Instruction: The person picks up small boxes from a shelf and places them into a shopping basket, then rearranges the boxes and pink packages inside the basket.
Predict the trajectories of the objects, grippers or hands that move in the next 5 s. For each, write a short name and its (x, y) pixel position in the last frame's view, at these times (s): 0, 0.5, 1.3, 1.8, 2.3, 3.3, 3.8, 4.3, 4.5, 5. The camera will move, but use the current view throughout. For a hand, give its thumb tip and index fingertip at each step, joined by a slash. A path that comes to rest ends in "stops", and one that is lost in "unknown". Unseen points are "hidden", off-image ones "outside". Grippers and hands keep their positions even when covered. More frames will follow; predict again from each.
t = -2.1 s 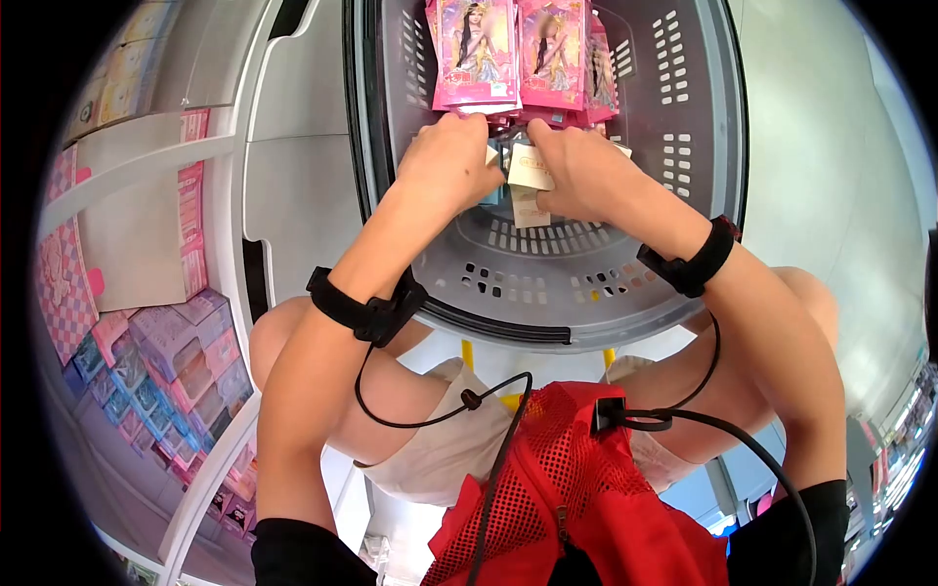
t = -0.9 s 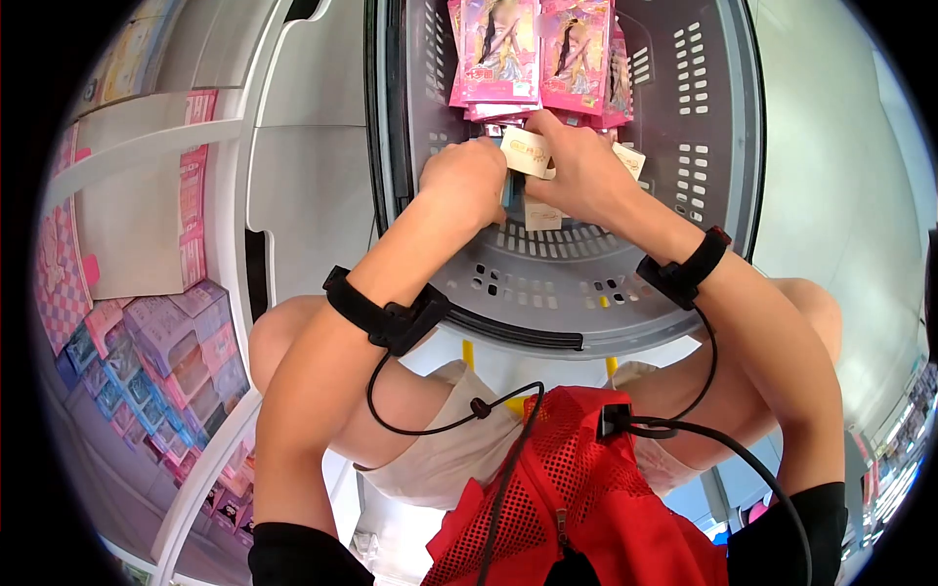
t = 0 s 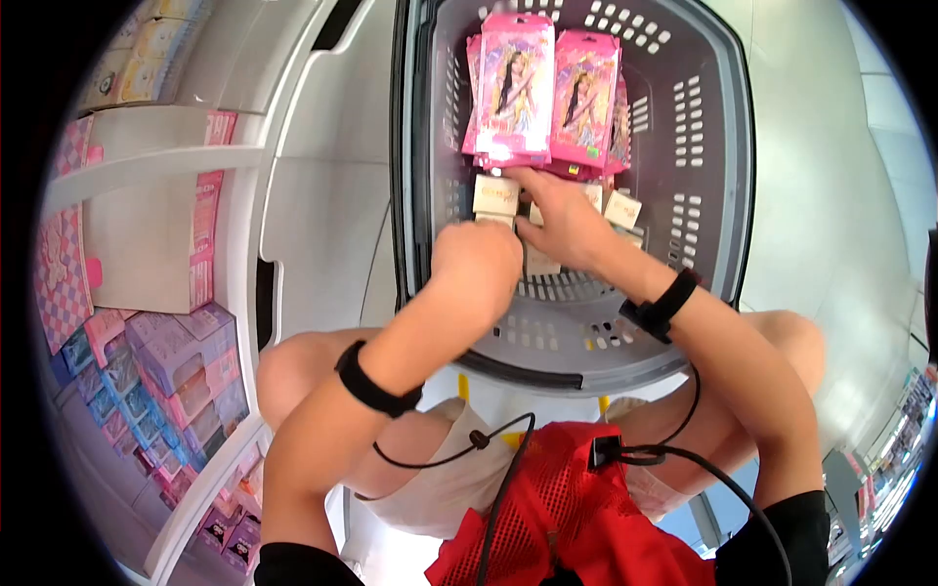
small cream box: hidden (140, 79) hidden hidden (111, 80) (617, 250) (588, 216) (549, 208) (556, 213) (556, 213)
left hand: (492, 264)/(488, 251) (514, 291)/(518, 278) (562, 318)/(556, 315) (603, 276)/(601, 268) (551, 339)/(556, 324) (537, 358)/(589, 300) (524, 354)/(536, 323) (531, 348)/(538, 329) (540, 355)/(540, 341) (558, 339)/(559, 331)
right hand: (524, 213)/(512, 170) (531, 229)/(532, 173) unknown

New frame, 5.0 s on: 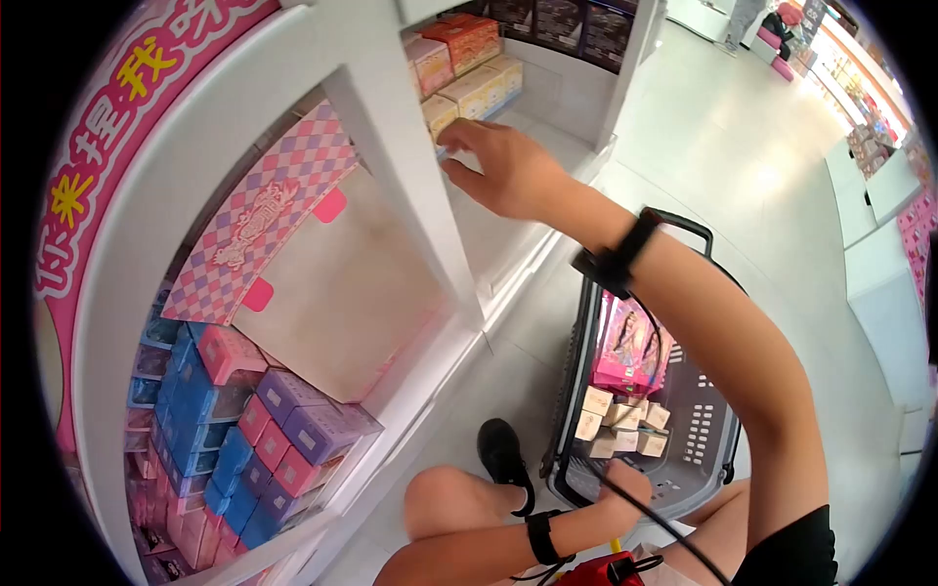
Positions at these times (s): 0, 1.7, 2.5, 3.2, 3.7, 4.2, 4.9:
small cream box: (438, 114) hidden (656, 405) (645, 404) (649, 402) stops
small cream box: (465, 100) (465, 100) (465, 100) (465, 100) (465, 100) (465, 100) (416, 120)

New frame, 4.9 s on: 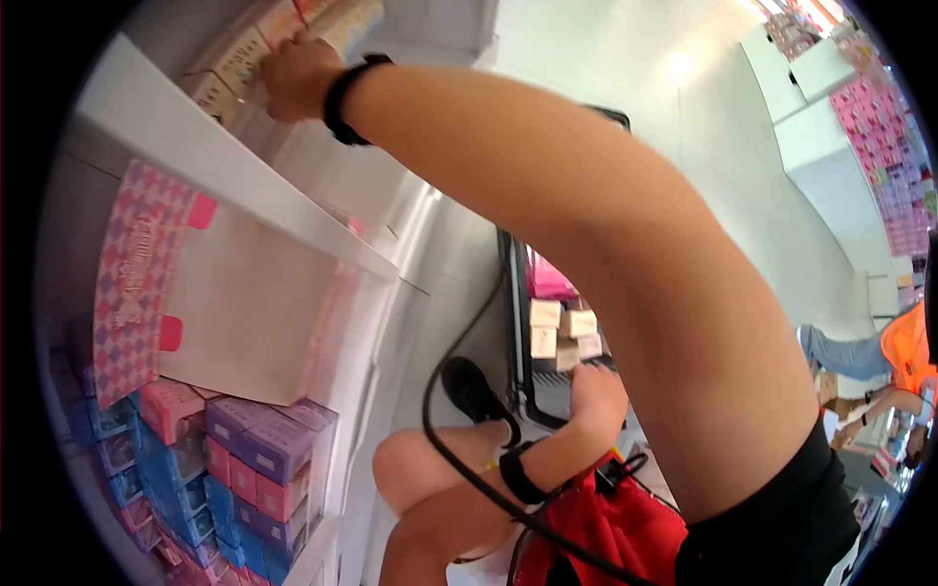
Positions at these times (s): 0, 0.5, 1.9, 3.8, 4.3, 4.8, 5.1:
small cream box: (268, 85) (392, 59) (621, 309) (628, 312) stops
small cream box: (319, 50) (319, 50) hidden hidden (602, 374) (574, 360) (574, 363)
left hand: (609, 387)/(605, 383) (603, 405)/(601, 391) (609, 418)/(615, 396) unknown
right hand: (280, 99)/(274, 72) (417, 19)/outside (618, 302)/(638, 293) unknown

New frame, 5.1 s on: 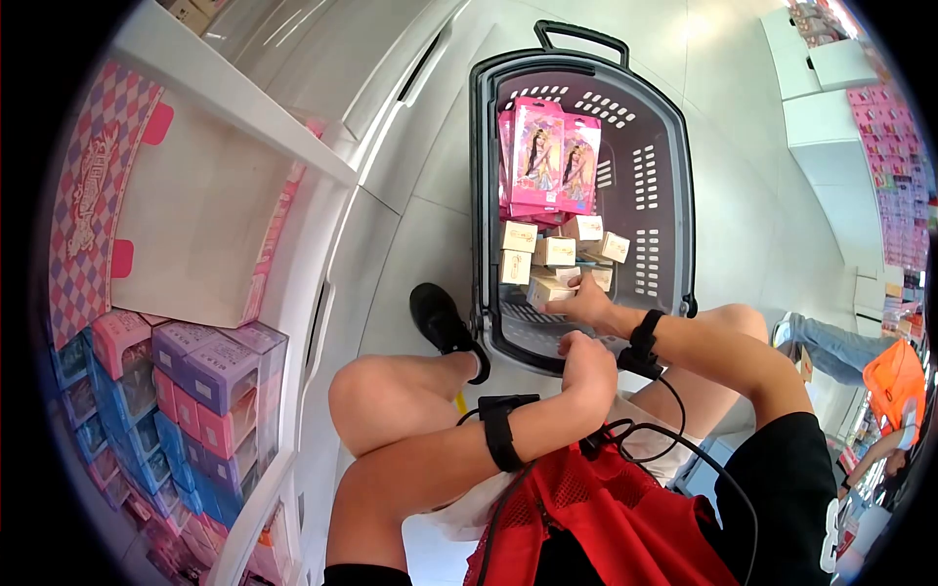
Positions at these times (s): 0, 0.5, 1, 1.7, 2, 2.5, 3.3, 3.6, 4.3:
small cream box: outside outside outside outside outside (572, 131) (573, 275) stops
left hand: (584, 377)/(588, 353) (588, 372)/(591, 350) (591, 363)/(588, 353) (595, 320)/(591, 313) (592, 328)/(585, 324) (588, 350)/(587, 335) (581, 370)/(576, 365) (586, 365)/(578, 364) (595, 337)/(592, 325)
right hand: (541, 306)/(574, 282) (575, 313)/(594, 306) (511, 52)/(535, 58) outside outside (582, 141)/(591, 105) (567, 281)/(599, 259) (563, 278)/(584, 243) outside

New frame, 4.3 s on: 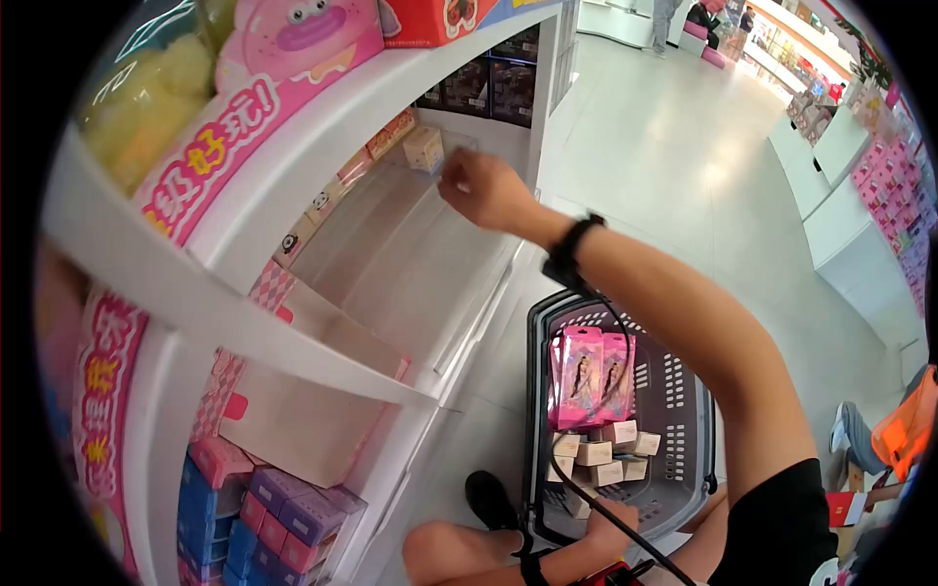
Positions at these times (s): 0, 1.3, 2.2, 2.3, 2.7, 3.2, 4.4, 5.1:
small cream box: (424, 148) hidden (636, 471) (637, 467) stops
left hand: (621, 521)/(619, 512) (613, 526)/(612, 515) (620, 528)/(620, 517) (619, 512)/(616, 500) (582, 466)/(560, 447) (580, 473)/(562, 468) (584, 459)/(575, 454) (591, 454)/(587, 445)
right hand: (445, 185)/(454, 170) (551, 229)/(580, 161) (638, 480)/(660, 454) (637, 476)/(660, 453) (636, 472)/(658, 449) (652, 416)/(660, 410) (272, 206)/(276, 194) (321, 160)/(312, 160)

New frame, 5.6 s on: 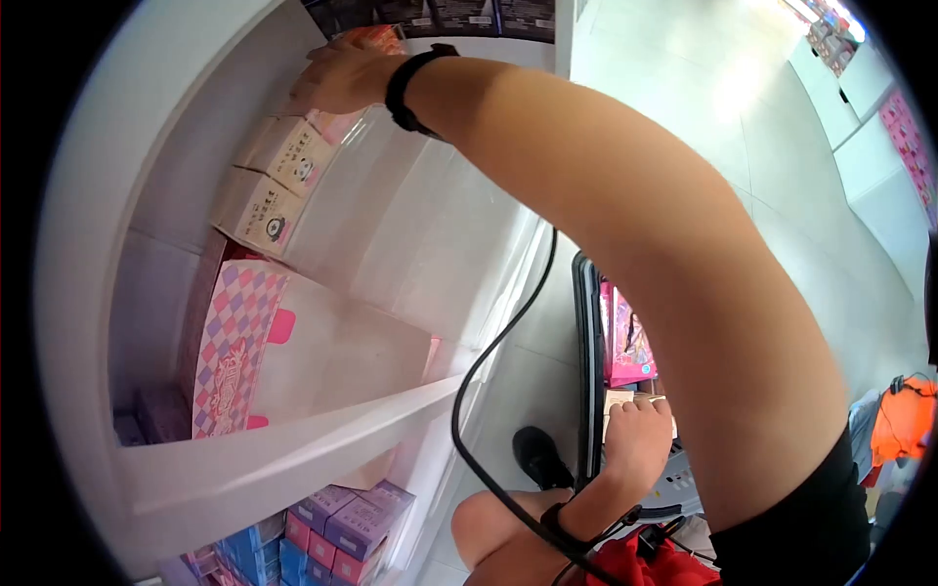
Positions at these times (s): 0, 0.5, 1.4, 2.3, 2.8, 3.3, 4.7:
small cream box: (619, 398) (619, 398) (619, 398) (624, 401) (619, 398) (665, 415) (405, 89)
left hand: (649, 421)/(648, 410) (649, 425)/(648, 413) (667, 431)/(662, 415) (659, 447)/(670, 411) (663, 425)/(665, 395) (692, 436)/(678, 411) (426, 78)/(396, 83)
right hand: (303, 98)/(297, 77) (337, 52)/(325, 30) (557, 162)/(546, 165) (764, 378)/(760, 371) (763, 395)/(765, 369) (763, 405)/(763, 379) (723, 403)/(725, 376)

